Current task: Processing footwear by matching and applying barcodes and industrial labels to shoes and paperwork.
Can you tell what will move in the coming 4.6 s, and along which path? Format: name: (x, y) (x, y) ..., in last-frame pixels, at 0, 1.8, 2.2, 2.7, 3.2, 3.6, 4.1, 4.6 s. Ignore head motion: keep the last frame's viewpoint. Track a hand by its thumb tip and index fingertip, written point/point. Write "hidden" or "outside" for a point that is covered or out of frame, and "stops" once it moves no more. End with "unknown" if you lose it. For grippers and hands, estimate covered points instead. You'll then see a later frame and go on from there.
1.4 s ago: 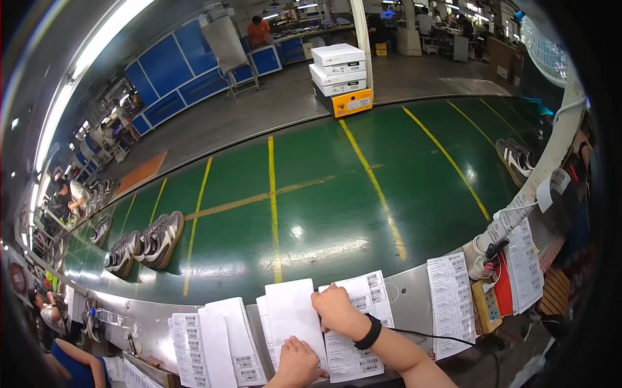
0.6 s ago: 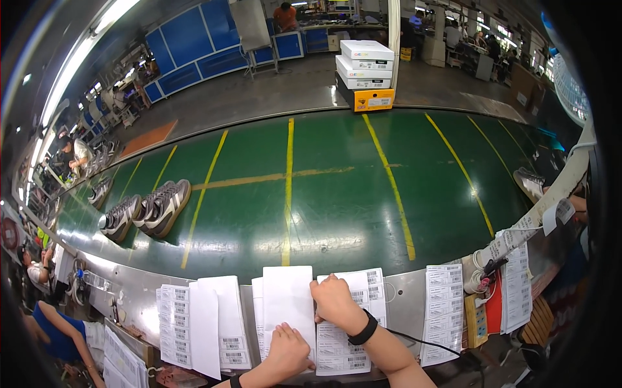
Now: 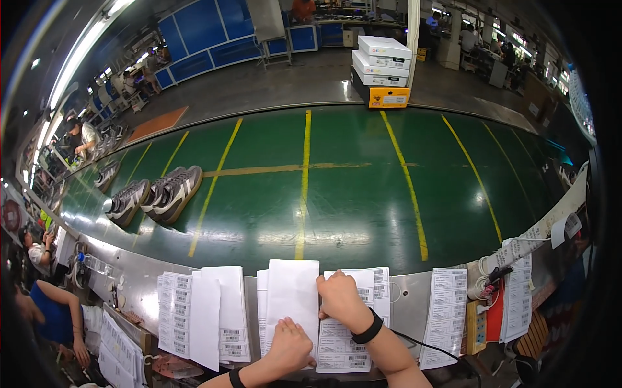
grey sneaker with white stripes: (179, 194) (200, 190) (329, 199) (340, 200) (332, 218) (335, 223) (329, 180) (265, 240)
grey sneaker with white stripes: (159, 192) (183, 186) (292, 184) (300, 196) (300, 196) (300, 196) (293, 192) (291, 236)
left hand: (311, 362)/(294, 326) (193, 209)/(189, 207) (312, 246)/(306, 228) (339, 271)/(326, 262) (344, 311)/(328, 296) (336, 303)/(327, 287) (302, 227)/(293, 213) (287, 300)/(292, 281)
right hand: (323, 313)/(326, 289) (320, 306)/(319, 292) (323, 315)/(330, 288) (337, 224)/(343, 219) (341, 251)/(339, 242) (336, 226)/(339, 233) (336, 183)/(336, 176) (304, 224)/(303, 224)

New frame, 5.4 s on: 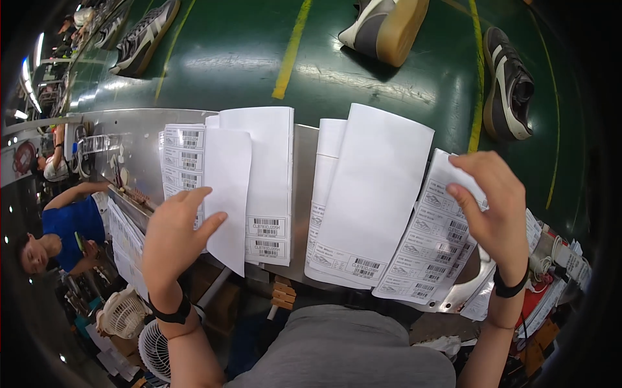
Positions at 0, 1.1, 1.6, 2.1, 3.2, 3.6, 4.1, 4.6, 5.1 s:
grey sneaker with white stripes: (507, 85) (507, 85) (507, 85) (507, 85) (507, 85) (507, 85) (545, 121) (497, 217) (552, 130)
grey sneaker with white stripes: (387, 27) (431, 19) (480, 66) (480, 66) (480, 66) (480, 66) (470, 35) (517, 61) (517, 61)
white barcode sticker: (265, 226) (266, 224) (260, 218) (264, 219) (294, 310) (567, 116) (539, 54) (513, 98) hidden
white label backing sheet: (267, 179) (273, 181) (267, 180) (269, 178) (284, 212) stops
left hand: (215, 216)/(209, 188) (252, 225)/(241, 219) (229, 211)/(224, 203) (233, 207)/(232, 202) (210, 311)/(195, 291) (447, 175)/(484, 113) (468, 87)/(463, 63) (498, 295)/(524, 221) (476, 140)/(501, 89)
right hand: (456, 185)/(461, 160) (414, 52)/(407, 19) (299, 200)/(275, 177) (295, 199)/(277, 180) (329, 262)/(313, 250) (563, 161)/(578, 141) (548, 113)/(557, 75) (525, 156)/(532, 109) unknown

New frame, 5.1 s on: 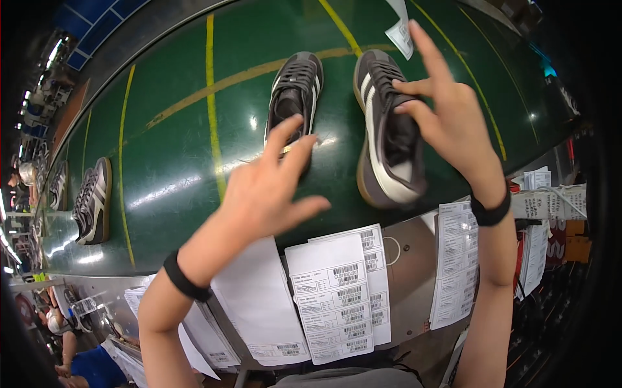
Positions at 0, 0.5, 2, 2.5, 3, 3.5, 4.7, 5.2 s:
grey sneaker with white stripes: (389, 131) (517, 204) stops
grey sneaker with white stripes: (294, 105) (301, 233) (349, 102) stops
white barcode sticker: (398, 27) (260, 139) (409, 75) (434, 73) stops
white label backing sheet: (212, 335) (212, 335) (212, 335) (212, 335) (212, 335) (178, 369) hidden hidden
folded bundle of barcode label sheets: (190, 344) (190, 344) (190, 344) (118, 362) (143, 341) (155, 338) (152, 336) (129, 375)
white rubber band: (392, 250) (392, 250) (392, 250) (392, 250) (392, 250) (392, 250) (367, 260) (400, 317)
left hand: (316, 208)/(309, 145) (337, 330)/(304, 321) (202, 330)/(161, 307) (151, 330)/(149, 326) (142, 323)/(128, 313) (147, 315)/(139, 305) (146, 307)/(128, 295) (108, 336)/(100, 327)
right hand: (403, 107)/(409, 30) (316, 204)/(283, 130) (411, 80)/(432, 71) (390, 159)/(401, 106) (181, 300)/(175, 265) (180, 294)/(176, 268) (379, 267)/(378, 262) (426, 314)/(403, 299)

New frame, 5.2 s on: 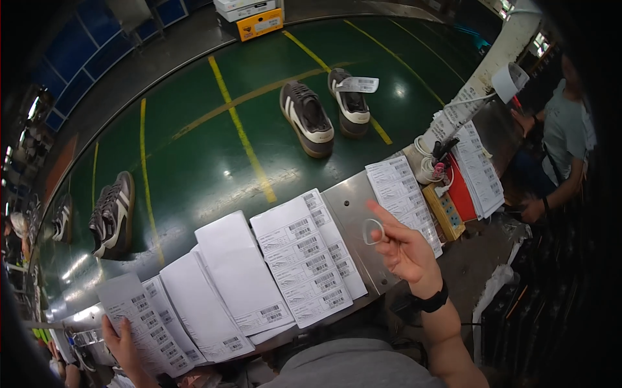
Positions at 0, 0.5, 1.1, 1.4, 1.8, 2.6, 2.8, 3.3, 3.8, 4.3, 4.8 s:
folded bundle of barcode label sheets: (146, 325) (154, 323) (255, 314) (288, 302) (322, 266) (380, 252) (367, 253) (363, 286) (332, 279) (298, 278) (260, 298)
white rubber band: (373, 232) (342, 262) (409, 282) (412, 249) (395, 225) (399, 254) (400, 264) (401, 292) (384, 286) (367, 280) (371, 317)
left hand: (125, 319)/(117, 312) (123, 318)/(118, 291) (278, 332)/(239, 335) (244, 326)/(248, 281) (279, 305)/(286, 282) (340, 299)/(292, 217) (316, 278)/(261, 208) (348, 334)/(354, 275) (292, 279)/(211, 210) (318, 349)/(252, 234) (304, 338)/(228, 255)
right hand: (392, 221)/(370, 215) (346, 259)/(326, 244) (371, 304)/(372, 276) (390, 250)/(384, 215) (361, 234)/(395, 172) (424, 287)/(390, 201) (412, 287)/(392, 174) (339, 331)/(354, 169) (417, 290)/(359, 228) (301, 282)/(340, 190) (303, 332)/(324, 209)

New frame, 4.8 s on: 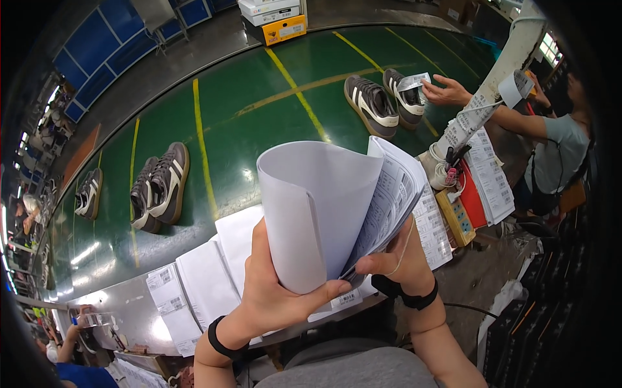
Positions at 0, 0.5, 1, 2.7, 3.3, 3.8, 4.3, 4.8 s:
folded bundle of barcode label sheets: (335, 213) (327, 224) (312, 233) (286, 240) (250, 258) (264, 321) (232, 282) (146, 298)
white rubber band: (401, 254) (415, 263) (401, 276) (325, 255) (362, 258) (305, 289) (233, 302) (156, 302)
left hand: (344, 283)/(290, 207) (327, 294)/(276, 213) (301, 279)/(239, 204) (288, 307)/(237, 233) (216, 286)/(127, 246) (251, 346)/(227, 339) (217, 333)/(204, 303) (145, 317)/(130, 302)
right hand: (349, 267)/(365, 177) (361, 279)/(356, 191) (333, 293)/(335, 201) (256, 272)/(312, 190) (280, 289)/(281, 263) (296, 329)/(281, 321) (252, 305)/(244, 270) (326, 239)/(324, 219)

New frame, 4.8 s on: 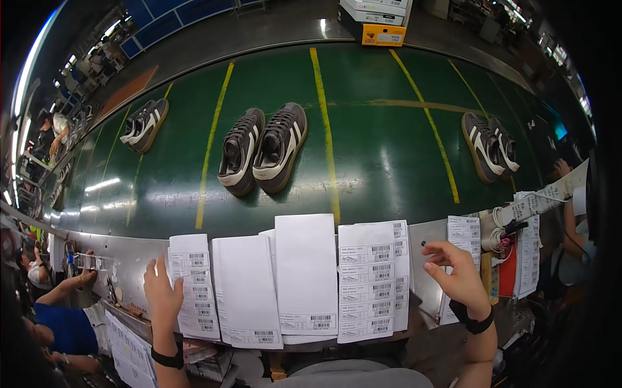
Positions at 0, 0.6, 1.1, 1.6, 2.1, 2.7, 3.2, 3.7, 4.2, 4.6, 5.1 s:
grey sneaker with white stripes: (280, 147) (324, 141) (344, 148) (363, 217) (371, 237) (394, 134) stops
grey sneaker with white stripes: (241, 151) (241, 151) (241, 151) (241, 151) (241, 151) (276, 159) (319, 223) (322, 198) (347, 146) stops
white label backing sheet: (247, 291) (247, 291) (247, 291) (247, 291) (247, 291) (247, 291) (247, 291) (247, 291) (226, 297) (198, 283) (200, 220)
left hand: (171, 283)/(159, 262) (329, 195)/(324, 176) (363, 200)/(354, 188) (390, 282)/(376, 257) (390, 282)/(385, 230) (290, 204)/(284, 186) (329, 286)/(317, 264) (325, 256)/(325, 237) (226, 319)/(206, 310) (196, 314)/(202, 303) (221, 281)/(220, 273)
right hand: (428, 266)/(429, 247) (395, 183)/(393, 174) (356, 158)/(349, 136) (364, 182)/(360, 186) (366, 187)/(368, 185) (317, 154)/(319, 135) (321, 182)/(320, 182) (317, 154)/(314, 149) (294, 304)/(292, 288) (250, 354)/(249, 338) (260, 352)/(268, 347)

